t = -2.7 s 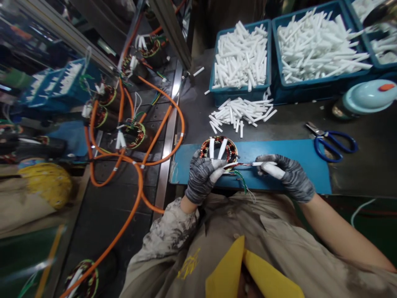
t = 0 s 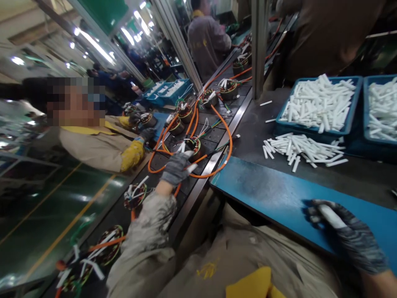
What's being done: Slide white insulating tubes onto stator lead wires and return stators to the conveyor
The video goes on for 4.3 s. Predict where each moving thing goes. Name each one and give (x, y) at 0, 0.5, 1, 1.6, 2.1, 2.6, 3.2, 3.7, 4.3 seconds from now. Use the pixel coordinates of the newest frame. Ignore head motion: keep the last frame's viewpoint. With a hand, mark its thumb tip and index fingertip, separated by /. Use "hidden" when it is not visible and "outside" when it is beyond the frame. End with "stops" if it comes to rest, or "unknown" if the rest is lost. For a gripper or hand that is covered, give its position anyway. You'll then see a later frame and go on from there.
copper-wound stator with orange cable: (192, 147) (190, 155) (276, 180) (270, 180) (269, 179) (274, 180) (262, 181) (270, 188) (264, 186)
left hand: (191, 163)/(189, 153) (199, 147)/(191, 144) (270, 183)/(267, 158) (168, 190)/(165, 189) unknown
right hand: (316, 205)/(313, 202) (315, 206)/(309, 203) (279, 207)/(287, 185) (277, 201)/(278, 189) (277, 201)/(276, 189) (291, 202)/(298, 187) (281, 187)/(270, 178) (281, 196)/(280, 195) (285, 202)/(276, 188)

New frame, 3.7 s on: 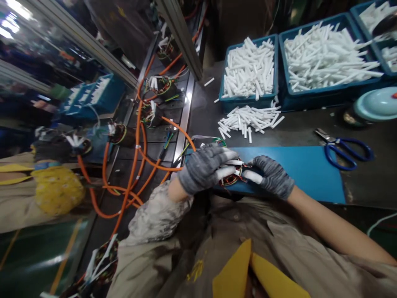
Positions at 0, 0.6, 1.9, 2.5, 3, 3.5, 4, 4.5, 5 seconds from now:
copper-wound stator with orange cable: (231, 171) (226, 170) (230, 176) (229, 174) (227, 174) (225, 178) (227, 176) (231, 174) (225, 172)
left hand: (233, 171)/(234, 160) (227, 167)/(225, 163) (237, 173)/(232, 167) (233, 165)/(231, 148) (225, 173)/(231, 160) (224, 175)/(231, 153) (226, 175)/(230, 149) (244, 173)/(246, 157) (216, 186)/(222, 161)
right hand: (244, 171)/(245, 170) (246, 177)/(238, 166) (241, 175)/(238, 161) (249, 181)/(236, 172) (238, 179)/(229, 172) (226, 180)/(224, 179) (226, 175)/(226, 177) (242, 171)/(240, 164) (231, 176)/(232, 171)

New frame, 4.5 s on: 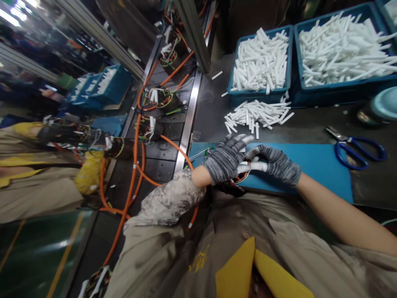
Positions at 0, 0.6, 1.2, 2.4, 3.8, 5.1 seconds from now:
copper-wound stator with orange cable: (237, 168) (231, 166) (227, 153) (227, 153) (239, 164) hidden
white insulating tube: hidden hidden hidden (236, 165) (260, 184) hidden
left hand: (250, 169)/(252, 153) (220, 180)/(228, 155) (237, 167)/(232, 148) (237, 166)/(233, 156) (248, 187)/(254, 188) unknown
right hand: (248, 166)/(246, 159) (237, 170)/(237, 166) (254, 131)/(250, 130) (238, 169)/(247, 166) (279, 149)/(271, 152) (280, 162)/(277, 162)

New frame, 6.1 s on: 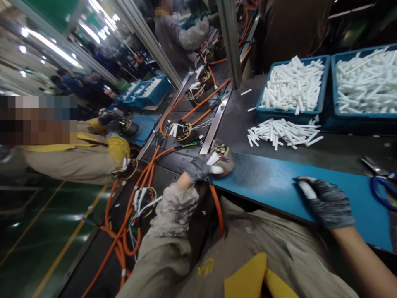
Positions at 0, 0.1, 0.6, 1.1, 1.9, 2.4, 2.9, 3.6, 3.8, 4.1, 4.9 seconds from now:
copper-wound stator with orange cable: (220, 161) (231, 159) (255, 154) (269, 174) (255, 168) (254, 168) (257, 170) (256, 170) (257, 169) (259, 168) (252, 172)
left hand: (225, 166)/(222, 160) (237, 170)/(235, 161) (231, 216)/(233, 208) (198, 193)/(197, 177) (261, 176)/(257, 162) (249, 169)/(244, 161) (249, 169)/(253, 161) (255, 168)/(251, 169) (257, 167)/(253, 171) (255, 173)/(246, 167) (267, 162)/(269, 148)
right hand: (300, 183)/(295, 180) (300, 182)/(295, 180) (262, 179)/(259, 159) (252, 181)/(243, 174) (264, 186)/(261, 171) (263, 175)/(257, 165) (255, 181)/(252, 166) (252, 173)/(254, 172) (253, 173)/(255, 172) (253, 173)/(254, 171) (278, 180)/(271, 172)

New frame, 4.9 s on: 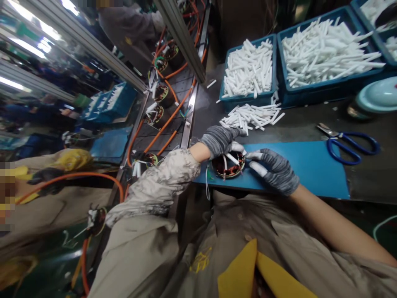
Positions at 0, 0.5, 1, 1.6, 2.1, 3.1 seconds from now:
copper-wound stator with orange cable: (228, 162) (235, 163) (233, 167) (232, 167) (236, 168) (221, 164)
left hand: (240, 149)/(240, 134) (239, 160)/(240, 149) (234, 160)/(242, 148) (235, 159)/(241, 138) (246, 164)/(249, 148) (231, 177)/(218, 155)
right hand: (251, 163)/(244, 158) (249, 158)/(236, 150) unknown

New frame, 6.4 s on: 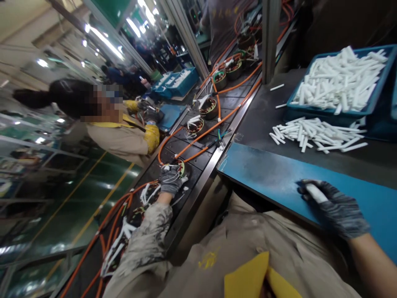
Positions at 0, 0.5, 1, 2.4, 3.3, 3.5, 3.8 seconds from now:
copper-wound stator with orange cable: (174, 171) (230, 170) (300, 172) (293, 172) (303, 173) (299, 176) (293, 178)
left hand: (188, 177)/(180, 169) (231, 166)/(228, 162) (286, 174)/(296, 160) (292, 181)/(278, 176) (295, 179)/(303, 168) (290, 182)/(300, 172) (280, 179)/(291, 175)
right hand: (307, 186)/(301, 183) (304, 186)/(300, 181) (301, 195)/(315, 169) (294, 177)/(289, 169) (306, 189)/(291, 173) (299, 178)/(286, 173) (290, 180)/(284, 180)

